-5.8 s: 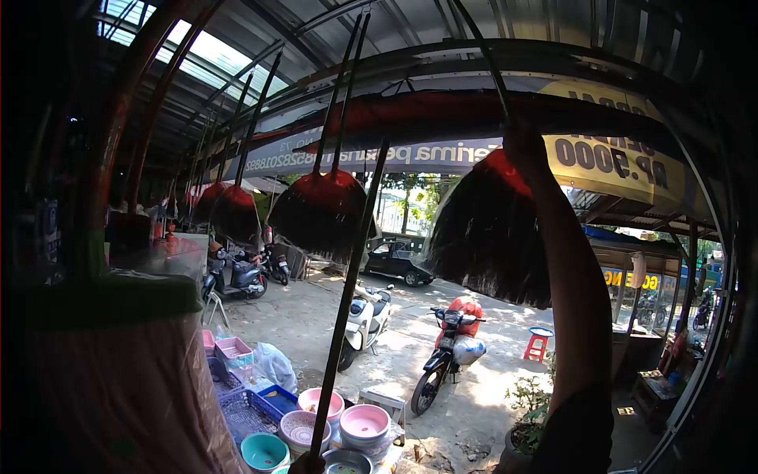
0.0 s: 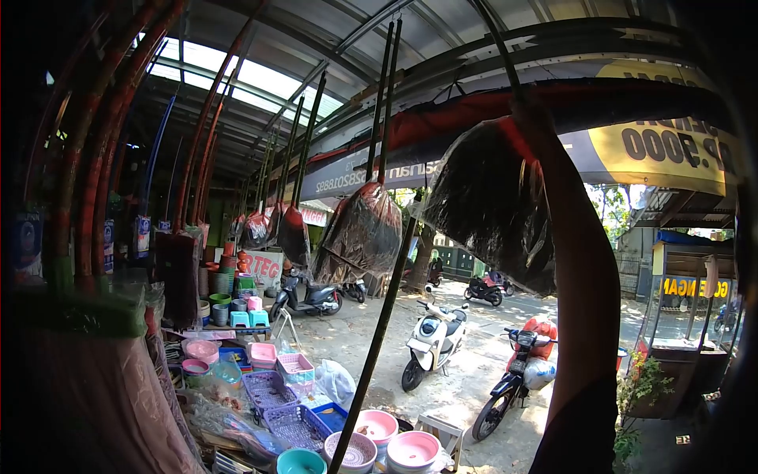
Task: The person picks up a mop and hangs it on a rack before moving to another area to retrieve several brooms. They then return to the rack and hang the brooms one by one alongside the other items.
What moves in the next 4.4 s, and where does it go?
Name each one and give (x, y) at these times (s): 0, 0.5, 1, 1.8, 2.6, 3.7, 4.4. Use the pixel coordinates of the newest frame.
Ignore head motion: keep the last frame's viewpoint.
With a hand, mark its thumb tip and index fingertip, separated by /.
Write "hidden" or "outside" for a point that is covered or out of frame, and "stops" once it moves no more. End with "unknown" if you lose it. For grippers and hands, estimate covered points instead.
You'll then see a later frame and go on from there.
red and black broom with green handle: hidden hidden hidden (490, 200) (412, 192) stops
red and black broom with green handle: hidden hidden hidden (367, 400) (299, 433) (483, 293) (518, 107)

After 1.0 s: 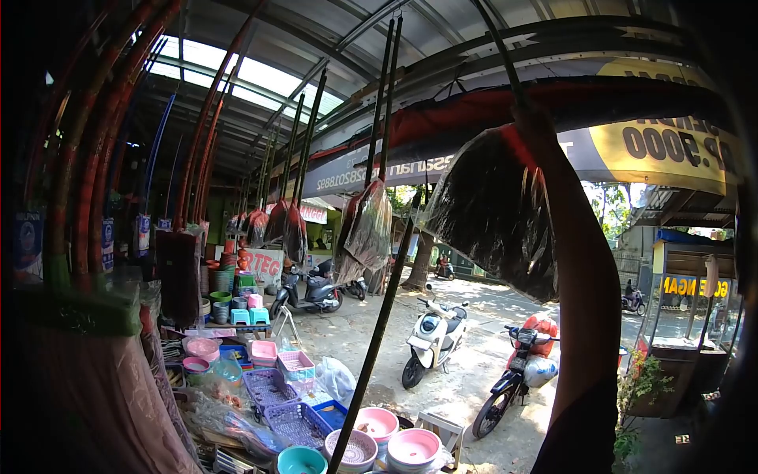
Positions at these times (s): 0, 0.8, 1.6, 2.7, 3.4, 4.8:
red and black broom with green handle: hidden (492, 198) (415, 189) stops
red and black broom with green handle: hidden (367, 397) (298, 431) (488, 294) (516, 103) (571, 57)

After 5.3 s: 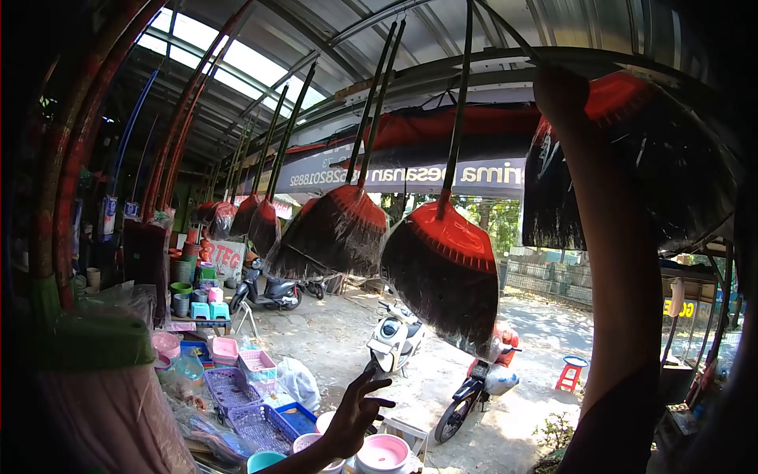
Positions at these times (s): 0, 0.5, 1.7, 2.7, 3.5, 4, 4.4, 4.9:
red and black broom with green handle: (596, 97) (590, 85) (564, 213) (501, 212) stops
left hand: (376, 406)/(372, 372) (363, 405)/(359, 372) (366, 428)/(366, 395) (336, 473)/(321, 449) unknown
right hand: (542, 72)/(548, 74) (537, 63)/(545, 70) (540, 168)/(552, 149) outside/(339, 453) outside unknown

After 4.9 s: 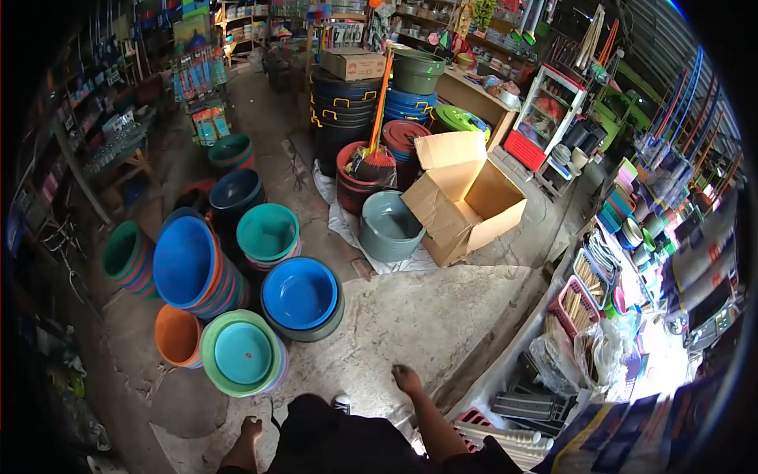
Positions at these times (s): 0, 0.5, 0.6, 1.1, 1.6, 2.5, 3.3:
red and black broom with green handle: (374, 148) (374, 148) (374, 148) (374, 148) (376, 147) (384, 118) (338, 138)
left hand: (263, 420)/(256, 418) (298, 322)/(295, 320) (297, 303)/(295, 304) (318, 201)/(314, 205) (280, 186)/(276, 191) (284, 140)/(285, 142) (383, 129)/(385, 137)
right hand: (394, 373)/(396, 370) (417, 350)/(417, 351) (429, 318)/(428, 320) (410, 203)/(413, 208) (375, 169)/(378, 173) (381, 131)/(383, 137) (327, 152)/(325, 158)

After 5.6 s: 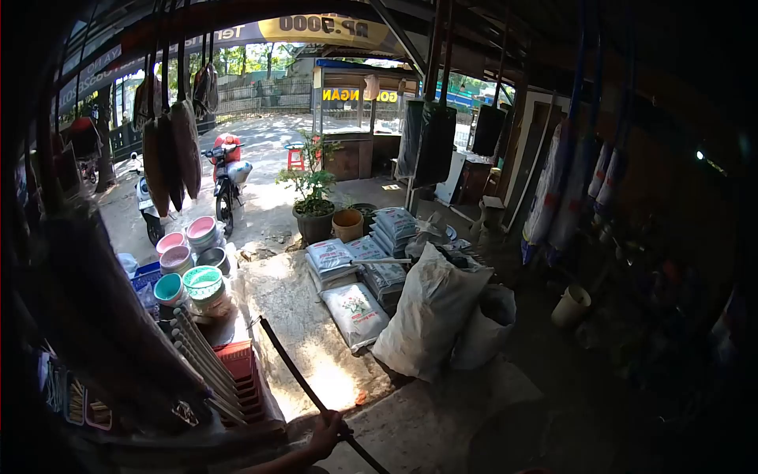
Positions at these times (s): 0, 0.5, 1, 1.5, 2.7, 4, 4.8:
red and black broom with green handle: hidden (347, 345) (328, 280) (282, 202) (232, 49) (223, 37) (225, 40)

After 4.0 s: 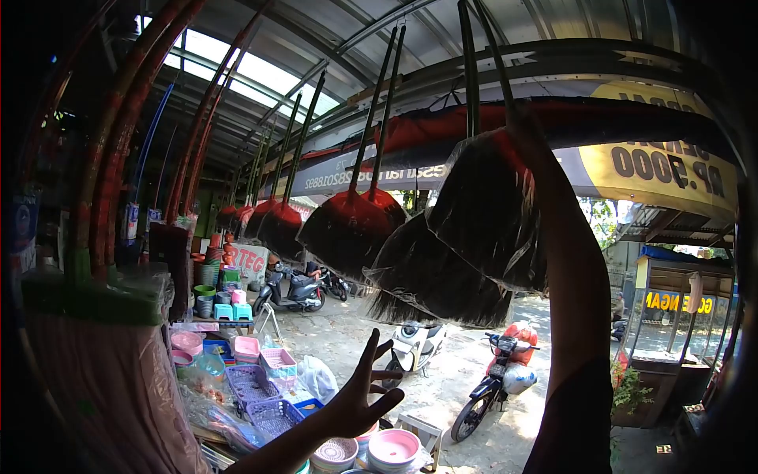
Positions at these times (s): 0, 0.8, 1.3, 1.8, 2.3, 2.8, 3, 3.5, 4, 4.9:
red and black broom with green handle: (509, 136) (515, 145) (518, 136) (519, 134) (519, 130) (521, 131) (522, 135) (525, 146) (515, 188) (437, 181)
right hand: (505, 111)/(505, 117) (511, 120)/(507, 123) (517, 115)/(516, 118) (520, 110)/(520, 111) (523, 104)/(525, 106) (526, 107)/(527, 110) (529, 108)/(527, 111) (529, 118)/(528, 119) (518, 158)/(518, 153) outside

